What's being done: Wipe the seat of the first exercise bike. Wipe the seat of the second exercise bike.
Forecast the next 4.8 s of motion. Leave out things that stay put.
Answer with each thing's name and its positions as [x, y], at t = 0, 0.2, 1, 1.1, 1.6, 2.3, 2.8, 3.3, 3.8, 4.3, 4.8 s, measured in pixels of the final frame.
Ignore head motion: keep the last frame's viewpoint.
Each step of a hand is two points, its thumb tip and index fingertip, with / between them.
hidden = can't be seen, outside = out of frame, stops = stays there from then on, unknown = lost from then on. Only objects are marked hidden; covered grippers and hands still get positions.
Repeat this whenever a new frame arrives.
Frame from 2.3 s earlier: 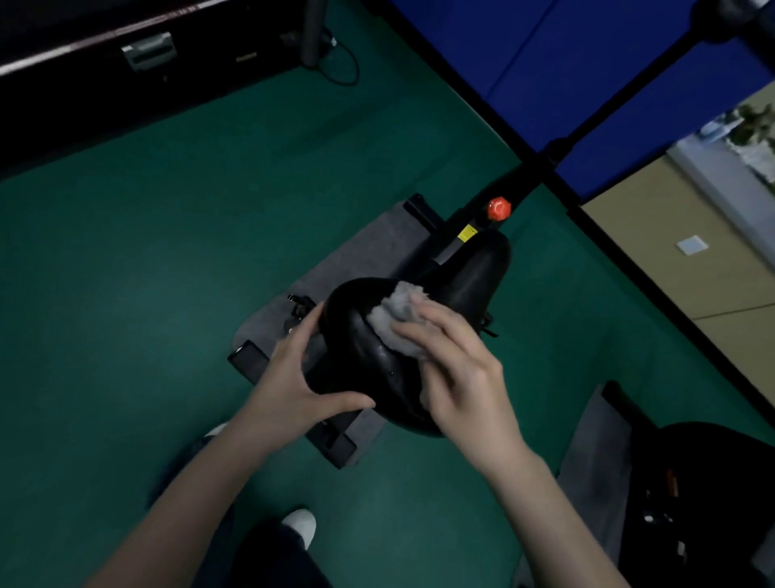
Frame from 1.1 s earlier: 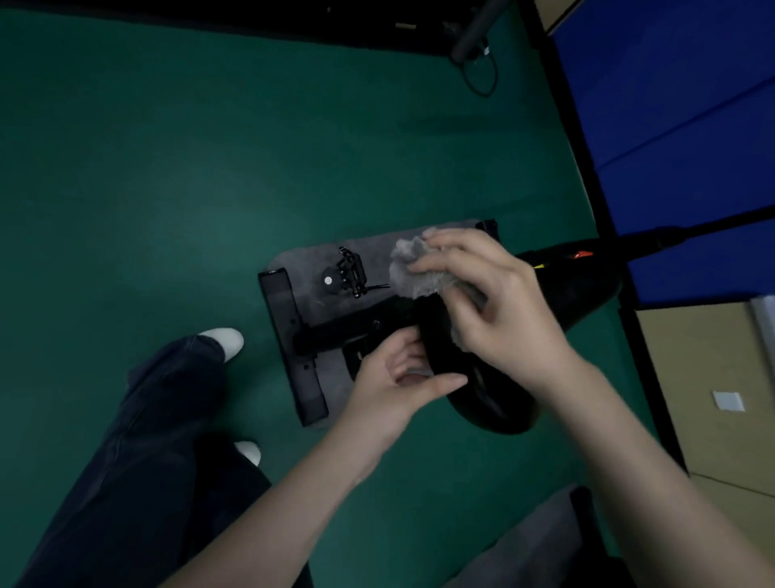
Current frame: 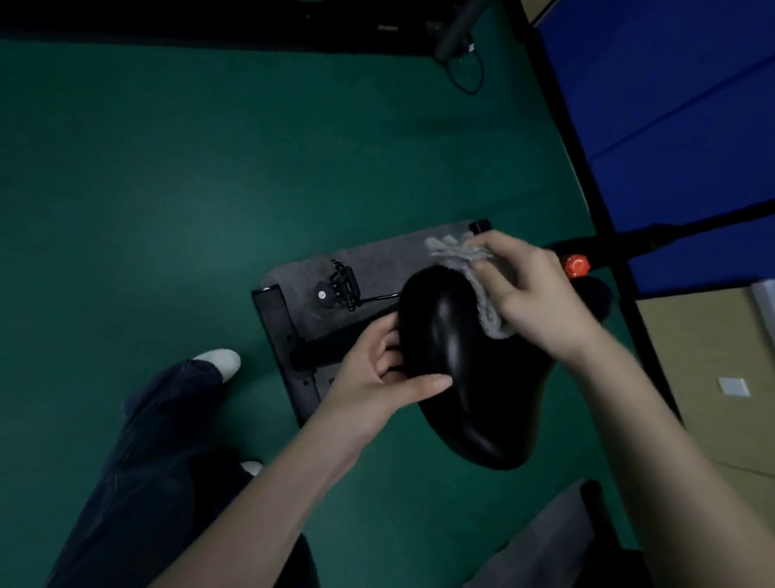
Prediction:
gray cleaning rag: [466, 269] [462, 278] [570, 438] [600, 494] outside hidden outside outside hidden outside outside
left hand: [448, 391]/[421, 313] [452, 389]/[420, 302] [420, 309]/[430, 268] [437, 311]/[448, 273] [530, 540]/[551, 474] outside outside outside outside outside outside
right hand: [474, 261]/[453, 254] [478, 278]/[459, 261] [588, 469]/[590, 429] [616, 523]/[622, 479] outside unknown

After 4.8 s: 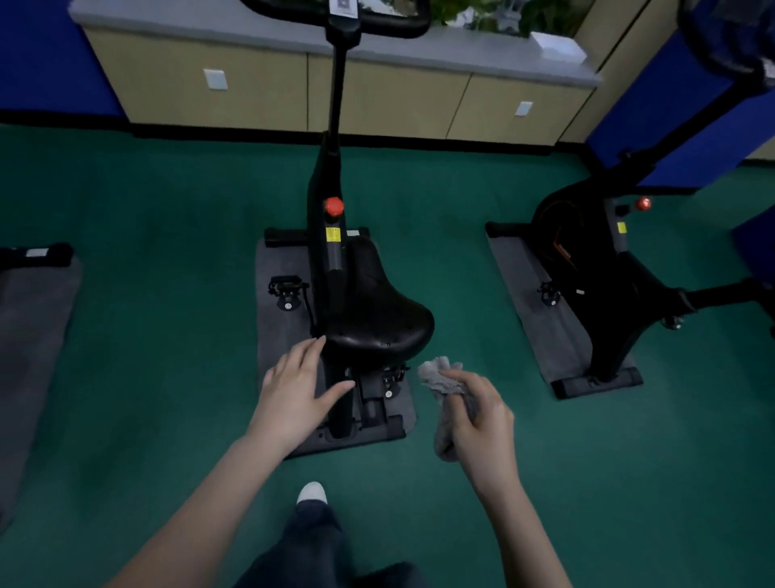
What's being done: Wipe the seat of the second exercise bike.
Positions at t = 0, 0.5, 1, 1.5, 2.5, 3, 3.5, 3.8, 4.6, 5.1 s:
gray cleaning rag: [443, 393] [368, 306] [313, 342] [307, 330] [335, 259] [377, 259] [368, 304] [391, 286] [412, 298] [379, 312]
left hand: [351, 377]/[321, 330] [351, 356]/[295, 336] [364, 352]/[317, 338] [363, 349]/[313, 336] [352, 295]/[348, 286] [351, 295]/[347, 285] [351, 296]/[348, 287] [353, 296]/[348, 287] [353, 298]/[347, 290] [339, 293]/[343, 295]
right hand: [453, 396]/[440, 374] [381, 313]/[365, 301] [333, 335]/[312, 335] [313, 319]/[300, 326] [350, 257]/[337, 255] [381, 265]/[376, 257] [393, 315]/[371, 307] [399, 288]/[389, 276] [406, 299]/[396, 295] [396, 328]/[379, 314]

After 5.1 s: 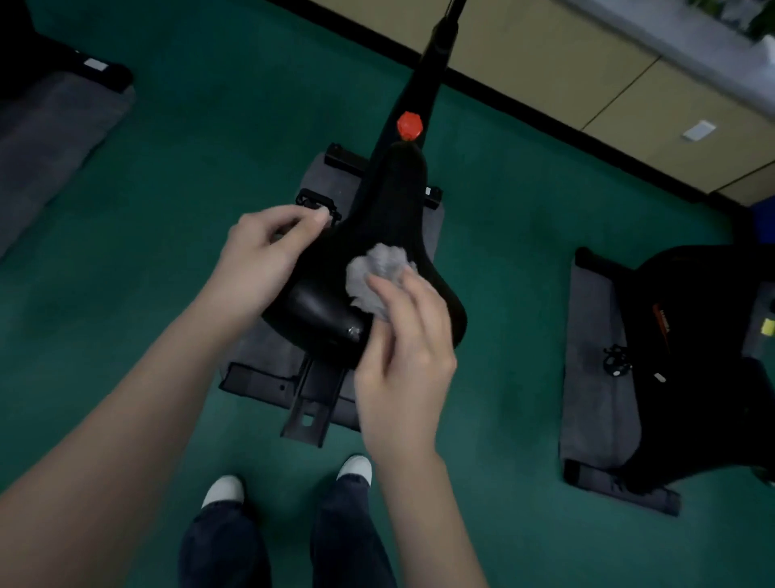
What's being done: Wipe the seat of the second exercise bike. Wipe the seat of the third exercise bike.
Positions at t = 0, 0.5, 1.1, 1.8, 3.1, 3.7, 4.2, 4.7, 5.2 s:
gray cleaning rag: [377, 276] [472, 334] [353, 296] [302, 253] [617, 507] outside outside outside outside
left hand: [327, 212]/[337, 222] [279, 333]/[274, 237] [282, 340]/[274, 243] [272, 331]/[274, 249] [474, 463]/[474, 352] outside outside outside outside
right hand: [391, 317]/[375, 280] [468, 345]/[477, 319] [334, 351]/[340, 296] [314, 303]/[307, 262] [652, 479]/[618, 487] outside outside outside outside

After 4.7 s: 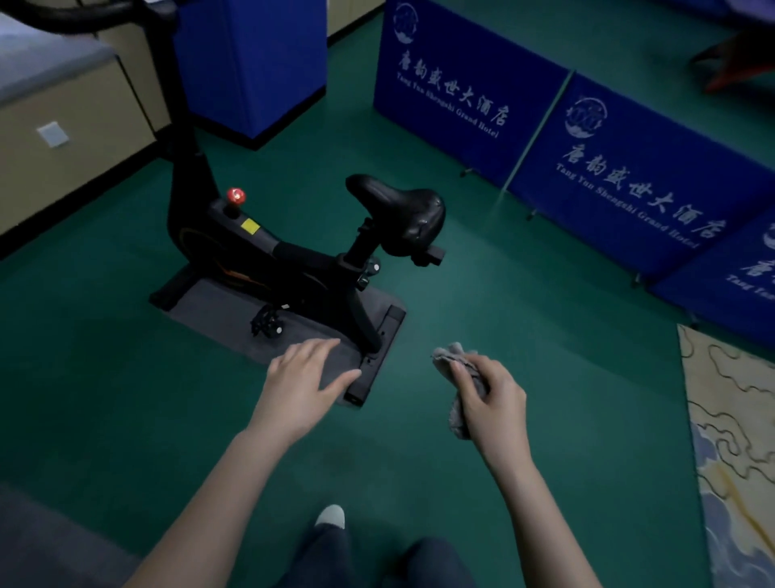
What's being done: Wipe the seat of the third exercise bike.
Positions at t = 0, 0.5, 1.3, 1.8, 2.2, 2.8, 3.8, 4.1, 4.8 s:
gray cleaning rag: [458, 379] [539, 300] [524, 202] [461, 170] [404, 181] [361, 206] [351, 174] [383, 184] [412, 187]
left hand: [357, 368]/[338, 333] [446, 288]/[423, 267] [455, 231]/[419, 223] [439, 209]/[387, 218] [444, 202]/[389, 228] [387, 221]/[386, 213] [384, 205]/[373, 198] [391, 206]/[380, 203] [411, 212]/[390, 223]
right hand: [455, 366]/[451, 361] [537, 291]/[532, 288] [521, 195]/[514, 195] [457, 168]/[451, 169] [406, 182]/[398, 184] [365, 200]/[360, 203] [355, 172]/[346, 175] [378, 180]/[379, 188] [414, 189]/[404, 187]

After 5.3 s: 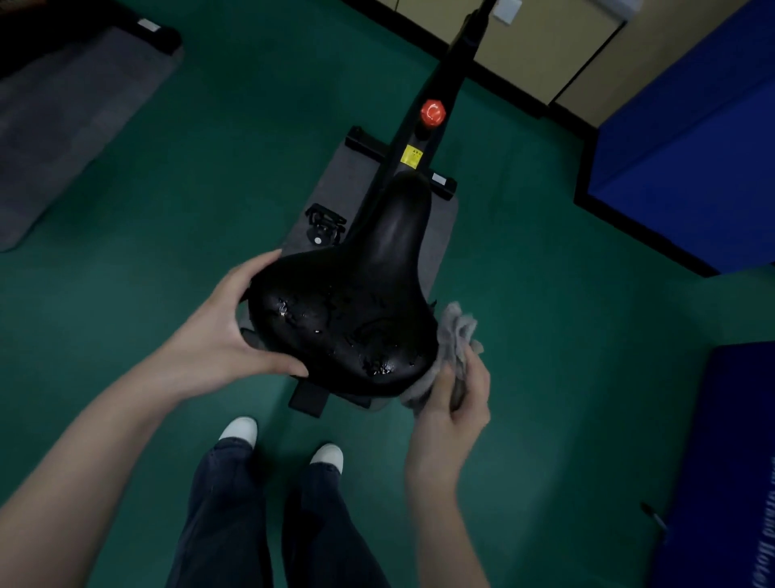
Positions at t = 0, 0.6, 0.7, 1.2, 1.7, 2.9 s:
gray cleaning rag: [449, 348] [390, 306] [351, 302] [365, 270] [366, 304] [242, 299]
left hand: [303, 378]/[291, 252] [299, 376]/[288, 257] [299, 377]/[289, 256] [297, 378]/[288, 255] [292, 373]/[287, 254] [289, 363]/[267, 300]
right hand: [444, 366]/[449, 335] [380, 343]/[387, 308] [343, 346]/[343, 310] [346, 293]/[358, 280] [363, 312]/[406, 280] [249, 315]/[238, 310]

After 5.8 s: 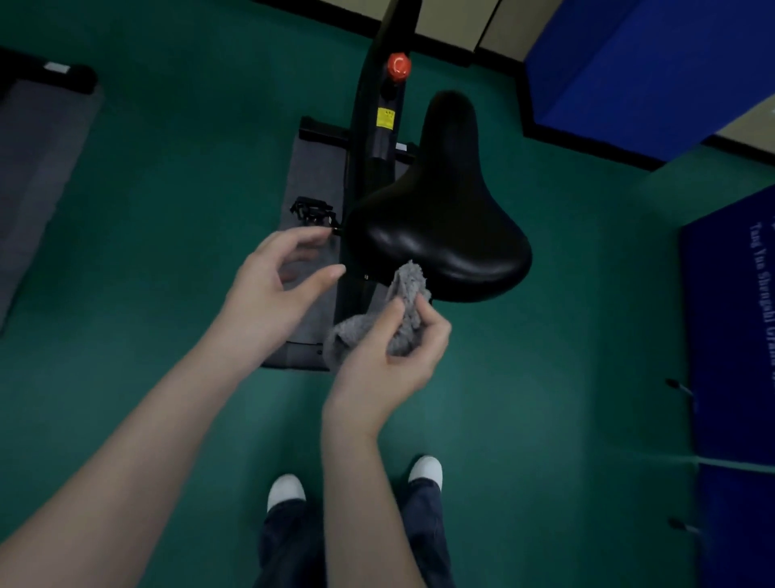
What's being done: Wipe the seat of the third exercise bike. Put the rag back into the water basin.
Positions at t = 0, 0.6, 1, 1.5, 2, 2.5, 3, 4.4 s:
gray cleaning rag: [390, 318] [728, 276] outside outside outside outside outside outside
left hand: [338, 267]/[334, 230] [533, 259]/[518, 201] outside outside outside outside outside outside
right hand: [405, 307]/[413, 296] [751, 237]/[754, 217] outside outside outside outside outside outside

